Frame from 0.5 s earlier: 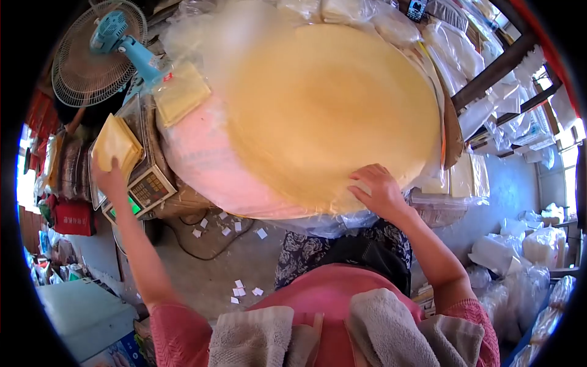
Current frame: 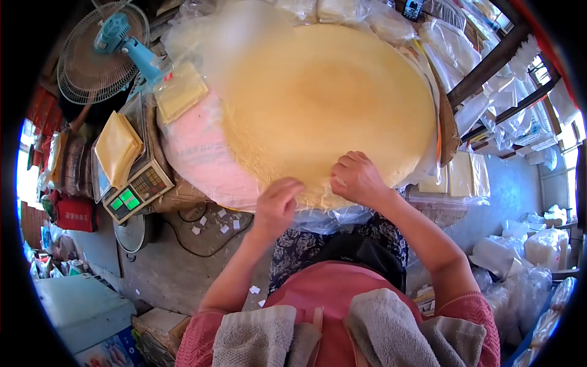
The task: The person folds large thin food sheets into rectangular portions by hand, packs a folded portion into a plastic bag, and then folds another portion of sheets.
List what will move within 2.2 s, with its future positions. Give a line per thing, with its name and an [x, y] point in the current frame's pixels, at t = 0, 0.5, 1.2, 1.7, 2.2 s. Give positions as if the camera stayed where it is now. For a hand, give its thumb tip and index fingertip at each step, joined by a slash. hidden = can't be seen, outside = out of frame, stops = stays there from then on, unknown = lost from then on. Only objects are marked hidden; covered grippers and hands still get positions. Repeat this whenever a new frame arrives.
large round yellow food sheet: [328, 112] [331, 109] [335, 106] [332, 94] [346, 76]
left hand: [288, 196]/[299, 187] [319, 215]/[329, 207] [320, 200]/[328, 189] [310, 167]/[308, 146] [332, 155]/[319, 129]
right hand: [336, 181]/[340, 178] [334, 185]/[338, 180] [334, 172]/[338, 168] [327, 154]/[334, 141] [360, 91]/[367, 94]

